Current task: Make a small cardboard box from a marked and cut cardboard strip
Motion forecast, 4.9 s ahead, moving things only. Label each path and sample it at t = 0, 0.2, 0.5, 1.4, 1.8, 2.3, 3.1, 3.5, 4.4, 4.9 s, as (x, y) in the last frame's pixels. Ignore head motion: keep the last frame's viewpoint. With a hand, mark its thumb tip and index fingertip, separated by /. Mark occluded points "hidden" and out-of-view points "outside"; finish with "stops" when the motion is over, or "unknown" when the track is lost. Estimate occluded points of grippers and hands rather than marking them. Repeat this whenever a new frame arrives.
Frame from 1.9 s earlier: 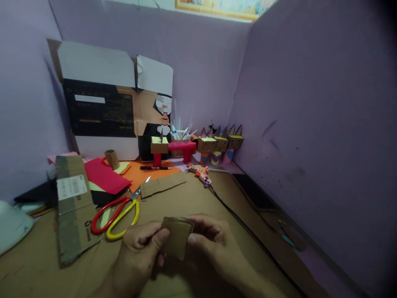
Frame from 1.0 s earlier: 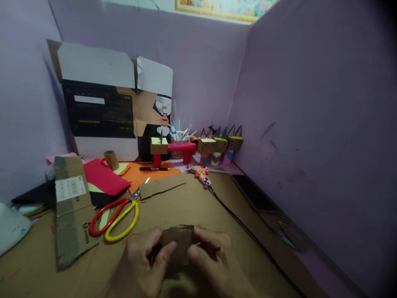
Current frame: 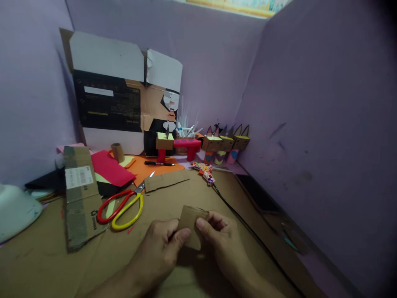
small folded cardboard piece: (192, 226) (186, 227) (187, 228) (198, 242) (197, 244) (188, 257) (185, 248) (188, 235) (184, 232) (187, 189)
left hand: (188, 230)/(183, 247) (188, 241)/(185, 201) (177, 244)/(187, 206) (180, 259)/(188, 211) (184, 242)/(190, 214) (181, 250)/(191, 215) (182, 244)/(191, 224) (183, 242)/(181, 251) (179, 236)/(176, 245) (82, 186)/(69, 185)
right hand: (195, 222)/(200, 233) (191, 222)/(192, 212) (194, 223)/(191, 208) (212, 232)/(210, 223) (213, 238)/(211, 228) (203, 255)/(206, 246) (191, 235)/(197, 226) (195, 238)/(195, 248) (192, 238)/(193, 239) (186, 191)/(195, 190)

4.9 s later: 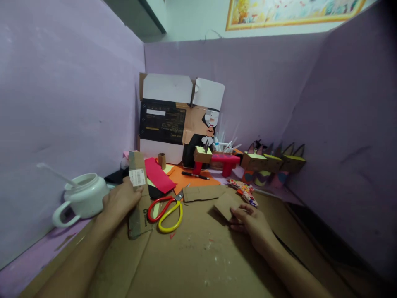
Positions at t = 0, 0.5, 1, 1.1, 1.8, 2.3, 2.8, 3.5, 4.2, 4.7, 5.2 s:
small folded cardboard piece: (227, 206) (230, 213) (231, 207) (231, 207) (224, 196) stops
cardboard strip with pen lines: (202, 194) (202, 194) (209, 192) (209, 190) (226, 232) (223, 233) (223, 230) (230, 224) (229, 262) (225, 265) (229, 263)
right hand: (226, 209)/(236, 210) (232, 213)/(238, 208) (232, 219)/(239, 201) (231, 219)/(236, 202) (244, 211)/(235, 206) (234, 223)/(230, 223) (231, 230)/(226, 229) (237, 225)/(231, 220) (241, 243)/(235, 248) (243, 295)/(226, 287) outside/(236, 290)

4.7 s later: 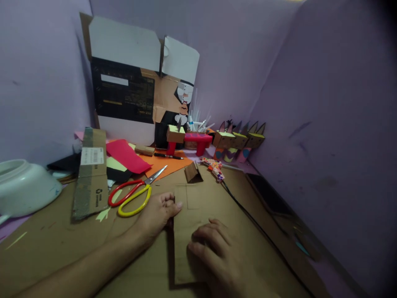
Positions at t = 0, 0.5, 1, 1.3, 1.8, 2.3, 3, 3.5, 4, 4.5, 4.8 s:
cardboard strip with pen lines: (190, 233) (195, 230) (197, 230) (197, 234) (198, 233) (198, 226) (199, 236) (198, 239) (197, 237) (196, 231) (194, 228)
left hand: (188, 203)/(181, 201) (188, 266)/(195, 259) (183, 263)/(200, 240) (183, 267)/(200, 254) (175, 266)/(196, 248) (186, 236)/(184, 249) (174, 255)/(187, 256) (189, 269)/(201, 270) (194, 249)/(196, 247) (188, 240)/(189, 242) (188, 231)/(184, 227)
right hand: (204, 254)/(189, 251) (210, 257)/(198, 251) (216, 264)/(201, 237) (217, 266)/(201, 249) (219, 280)/(198, 246) (208, 244)/(211, 253) (211, 250)/(204, 254) (213, 262)/(199, 268) (210, 263)/(199, 269) (204, 242)/(202, 214) (201, 238)/(202, 207)

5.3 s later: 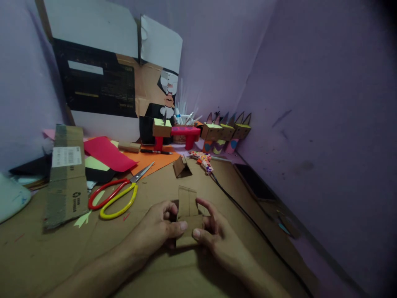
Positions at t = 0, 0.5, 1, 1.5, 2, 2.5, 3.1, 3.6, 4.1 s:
cardboard strip with pen lines: (188, 220) (185, 213) (190, 221) (197, 213) (195, 215) (183, 213) (187, 224) (190, 229) (190, 231)
left hand: (191, 224)/(179, 217) (190, 227)/(190, 215) (197, 234)/(195, 225) (200, 240)/(191, 236) (199, 239)/(193, 247) (184, 209)/(171, 218) (190, 224)/(179, 234) (188, 227)/(190, 225) (183, 222)/(192, 217)
right hand: (191, 229)/(195, 200) (193, 228)/(206, 192) (189, 219)/(187, 220) (196, 205)/(202, 219) (194, 214)/(194, 222) (183, 222)/(190, 244) (194, 219)/(193, 229) (193, 229)/(186, 223) (197, 224)/(190, 214)

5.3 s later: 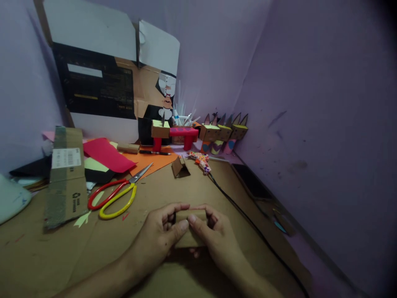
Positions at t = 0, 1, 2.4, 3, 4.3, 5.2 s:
cardboard strip with pen lines: (190, 228) (188, 226) (193, 215) (185, 241) (179, 230) (185, 214)
left hand: (192, 220)/(189, 207) (183, 229)/(176, 246) (197, 221)/(184, 243) (183, 218)/(170, 239) (169, 256)/(189, 211) (175, 235)/(177, 193)
right hand: (186, 215)/(187, 214) (188, 227)/(195, 239) (190, 211)/(191, 236) (185, 234)/(197, 255) (190, 221)/(188, 210) (196, 229)/(196, 197)

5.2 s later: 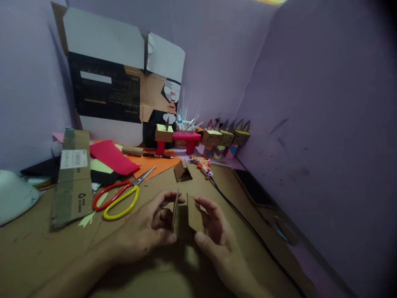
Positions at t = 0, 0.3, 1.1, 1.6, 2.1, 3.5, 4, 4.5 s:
cardboard strip with pen lines: (187, 218) (191, 221) (180, 233) (194, 229) (189, 226) (189, 231) (167, 234) (170, 218)
left hand: (178, 238)/(180, 196) (181, 239)/(190, 202) (179, 230)/(189, 208) (183, 235)/(190, 210) (185, 232)/(181, 240) (175, 228)/(183, 202) (165, 192)/(180, 202) (174, 202)/(181, 205)
right hand: (198, 232)/(199, 201) (209, 240)/(205, 200) (196, 245)/(192, 215) (184, 236)/(190, 222) (189, 228)/(191, 234) (208, 233)/(204, 217) (191, 248)/(185, 265) (181, 193)/(179, 197)

